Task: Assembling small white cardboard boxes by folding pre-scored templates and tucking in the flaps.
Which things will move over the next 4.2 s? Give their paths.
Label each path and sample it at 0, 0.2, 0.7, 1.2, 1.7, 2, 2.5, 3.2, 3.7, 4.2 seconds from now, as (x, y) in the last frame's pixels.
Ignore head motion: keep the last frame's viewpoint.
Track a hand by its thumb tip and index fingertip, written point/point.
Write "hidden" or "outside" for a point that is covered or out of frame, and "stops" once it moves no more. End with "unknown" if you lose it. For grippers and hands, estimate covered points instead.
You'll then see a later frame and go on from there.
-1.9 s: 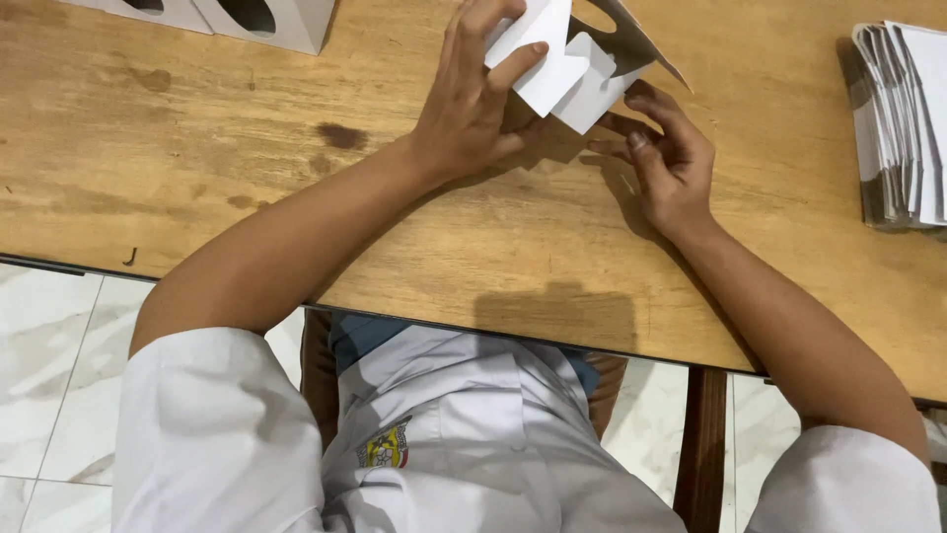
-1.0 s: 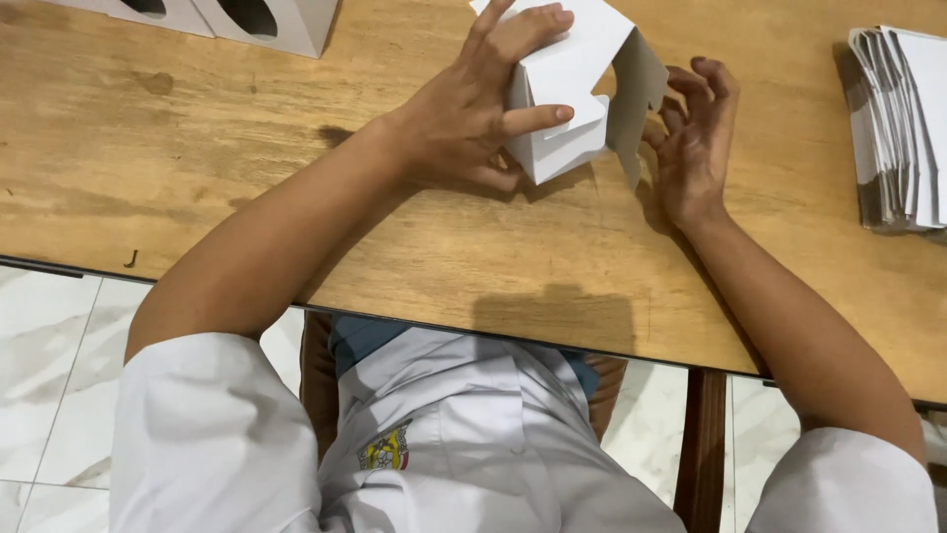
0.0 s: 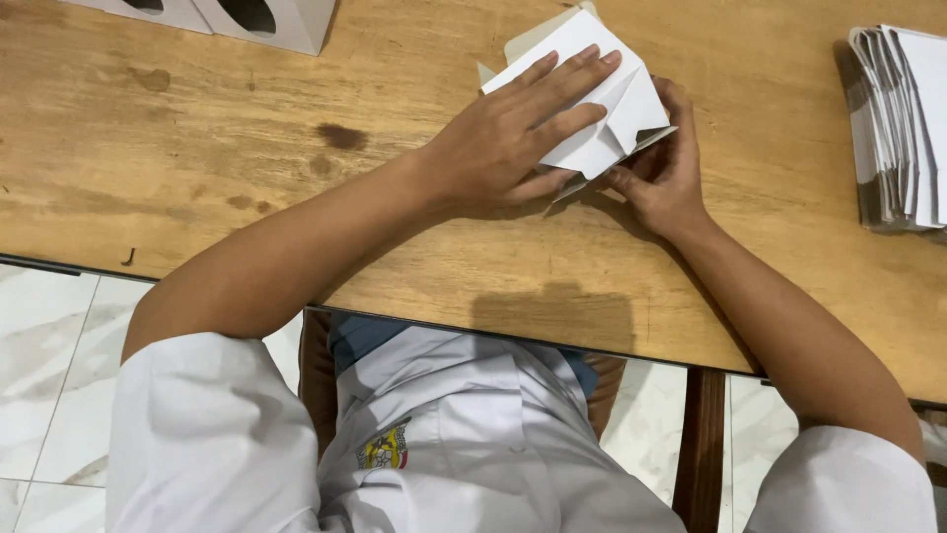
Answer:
white cardboard box with oval window: (577, 101) (572, 105) (575, 101) (578, 103) (585, 104) (580, 103) (573, 98) (565, 99) (561, 113) (567, 111)
left hand: (584, 170)/(606, 115) (581, 158)/(600, 98) (604, 172)/(609, 118) (575, 115)/(577, 102) (593, 167)/(593, 116) (594, 188)/(599, 129) (565, 141)/(578, 89) (566, 135)/(549, 85) (533, 146)/(584, 74) (504, 123)/(559, 108)
right hand: (605, 168)/(646, 82) (604, 167)/(638, 84) (612, 140)/(631, 99) (598, 162)/(656, 84) (606, 163)/(657, 119) (605, 149)/(670, 113) (606, 150)/(641, 106) (590, 163)/(594, 164) (587, 174)/(584, 157) (585, 221)/(628, 160)

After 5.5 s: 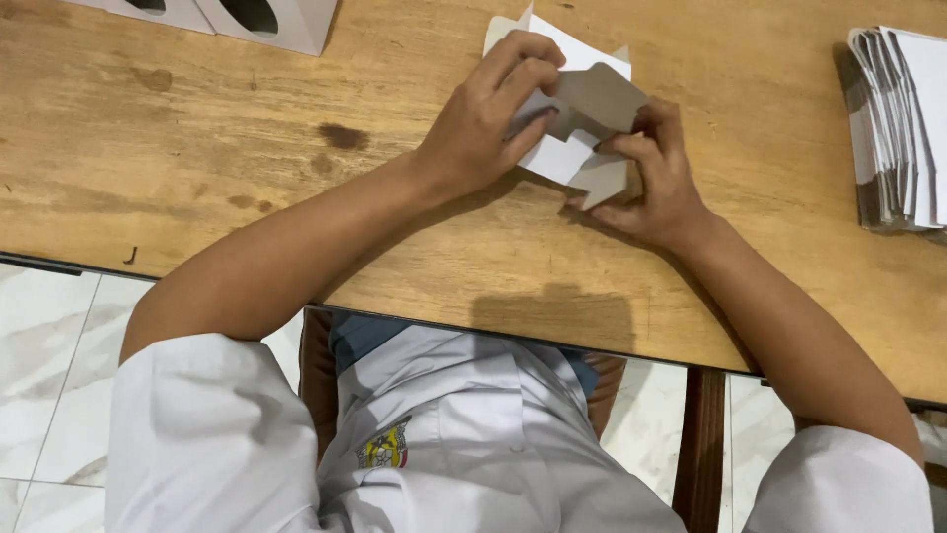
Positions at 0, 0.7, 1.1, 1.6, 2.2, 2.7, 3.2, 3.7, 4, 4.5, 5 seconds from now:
white cardboard box with oval window: (565, 107) (593, 112) (584, 109) (597, 75) (613, 58) (593, 71) (592, 84) (572, 89) (561, 87) (572, 106) (575, 101)
left hand: (553, 113)/(552, 92) (565, 145)/(572, 131) (544, 104)/(543, 98) (572, 135)/(538, 64) (557, 100)/(518, 44) (557, 107)/(524, 54) (563, 114)/(536, 79) (575, 155)/(574, 136) (568, 147)/(572, 144) (592, 197)/(581, 208) (580, 146)/(566, 121)
right hand: (571, 202)/(609, 145) (623, 147)/(656, 116) (582, 174)/(618, 139) (650, 115)/(711, 70) (644, 122)/(663, 115) (623, 125)/(621, 120) (641, 170)/(660, 108) (625, 142)/(662, 118) (612, 136)/(647, 132) (636, 143)/(653, 140) (655, 160)/(664, 134)

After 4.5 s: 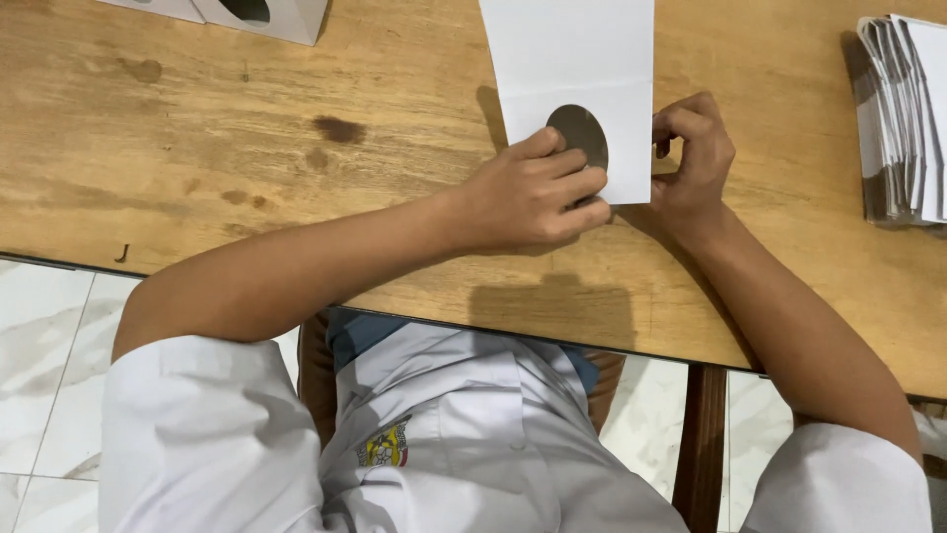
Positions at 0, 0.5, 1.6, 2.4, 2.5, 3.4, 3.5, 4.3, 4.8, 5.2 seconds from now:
left hand: (594, 192)/(583, 203) (583, 139)/(568, 114) (586, 147)/(559, 107) (590, 173)/(558, 133) (589, 175)/(557, 135) (588, 171)/(556, 135) (588, 170)/(557, 134) (585, 165)/(559, 135) (586, 173)/(560, 134) (583, 179)/(561, 133)
right hand: (639, 136)/(657, 133) (660, 154)/(669, 127) (648, 188)/(642, 162) (622, 165)/(655, 167) (622, 165)/(656, 169) (621, 165)/(651, 171) (622, 166)/(656, 175) (618, 166)/(646, 168) (594, 165)/(637, 148) (603, 163)/(628, 157)

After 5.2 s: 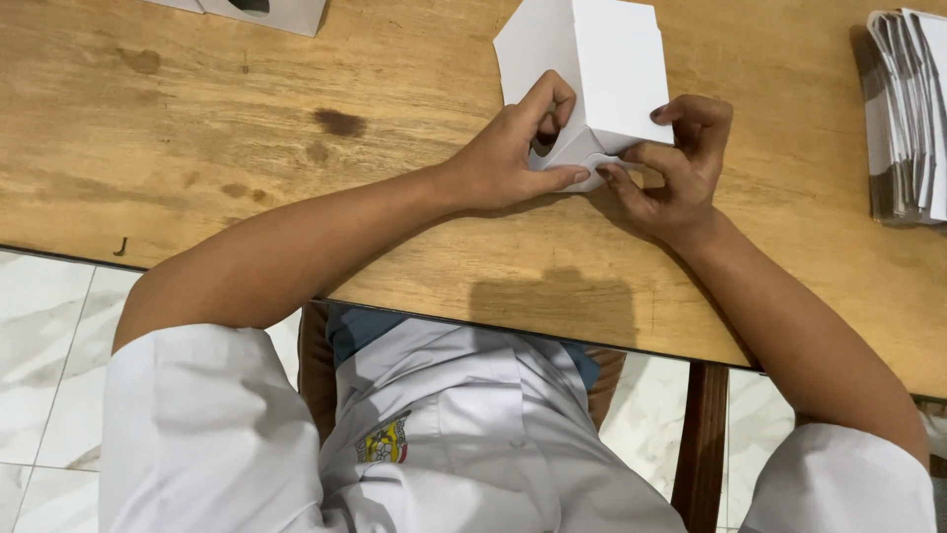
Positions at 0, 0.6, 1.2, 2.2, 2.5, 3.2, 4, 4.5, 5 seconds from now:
white cardboard box with oval window: (583, 89) (583, 90) (584, 90) (584, 88) (586, 91) (583, 88) (581, 87) (587, 80) (554, 82)
left hand: (588, 175)/(567, 128) (589, 167)/(566, 129) (588, 169)/(565, 131) (588, 172)/(565, 135) (586, 178)/(567, 134) (584, 177)/(563, 134) (585, 179)/(563, 133) (568, 161)/(564, 116) (583, 179)/(596, 147)
right hand: (608, 159)/(635, 153) (616, 161)/(642, 157) (619, 162)/(647, 158) (625, 155)/(657, 158) (615, 159)/(648, 156) (609, 156)/(649, 155) (609, 162)/(658, 154) (605, 157)/(642, 151) (604, 138)/(638, 130)

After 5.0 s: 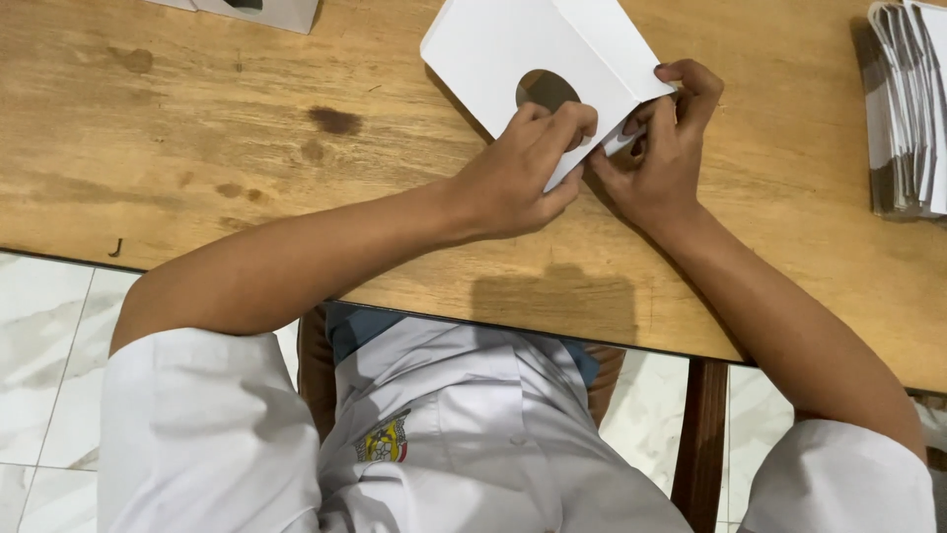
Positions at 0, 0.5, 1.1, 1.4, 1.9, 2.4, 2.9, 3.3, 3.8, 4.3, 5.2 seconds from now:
white cardboard box with oval window: (550, 77) (549, 76) (550, 58) (572, 71) (566, 62) (589, 66) (587, 63) (582, 67) (600, 60) (583, 53) (611, 62)
left hand: (580, 174)/(594, 142) (590, 175)/(608, 149) (568, 124)/(549, 64) (597, 149)/(570, 102) (582, 139)/(567, 85) (576, 143)/(569, 86) (582, 149)/(573, 98) (580, 159)/(575, 111) (580, 150)/(571, 111) (570, 133)/(557, 101) (558, 121)/(554, 113)
right hand: (602, 133)/(636, 125) (603, 129)/(637, 113) (581, 135)/(654, 79) (599, 134)/(658, 53) (599, 132)/(673, 48) (615, 124)/(658, 93) (609, 123)/(679, 81) (639, 107)/(650, 57) (639, 106)/(645, 57) (613, 117)/(613, 121) (613, 142)/(620, 124)

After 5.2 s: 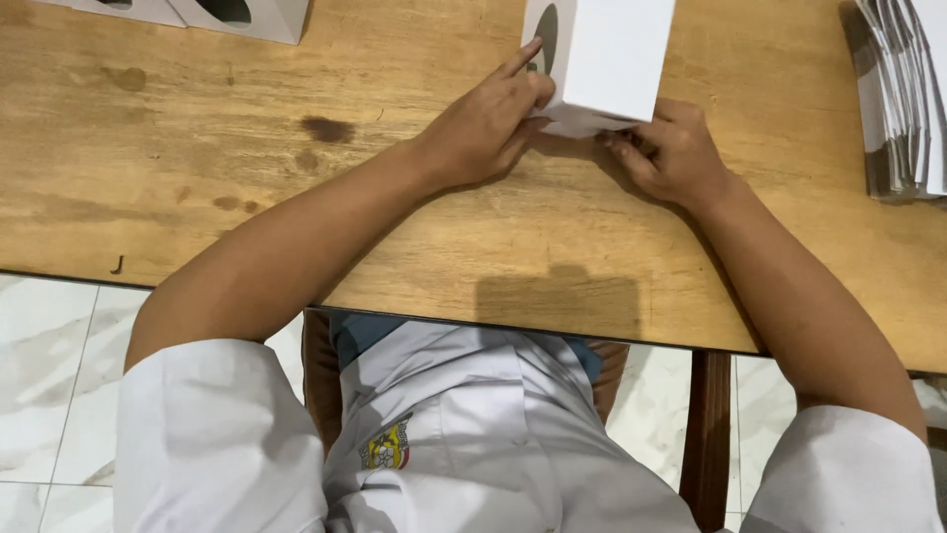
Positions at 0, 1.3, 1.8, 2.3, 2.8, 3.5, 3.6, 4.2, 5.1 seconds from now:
white cardboard box with oval window: (598, 59) (596, 73) (593, 75) (576, 142) (544, 160) (567, 164) (563, 162) (576, 160) (575, 152)
left hand: (548, 121)/(543, 113) (589, 165)/(565, 141) (583, 164)/(564, 137) (532, 57)/(539, 91) (530, 35)/(518, 71) (502, 90)/(568, 109) (501, 114)/(563, 129) (542, 214)/(587, 89) (562, 185)/(594, 128)
right hand: (603, 138)/(610, 120) (646, 115)/(635, 117) (643, 120)/(631, 135) (685, 123)/(665, 95) (619, 190)/(620, 135) (679, 188)/(638, 122) (663, 205)/(617, 146) (629, 175)/(611, 141) (588, 187)/(595, 176)

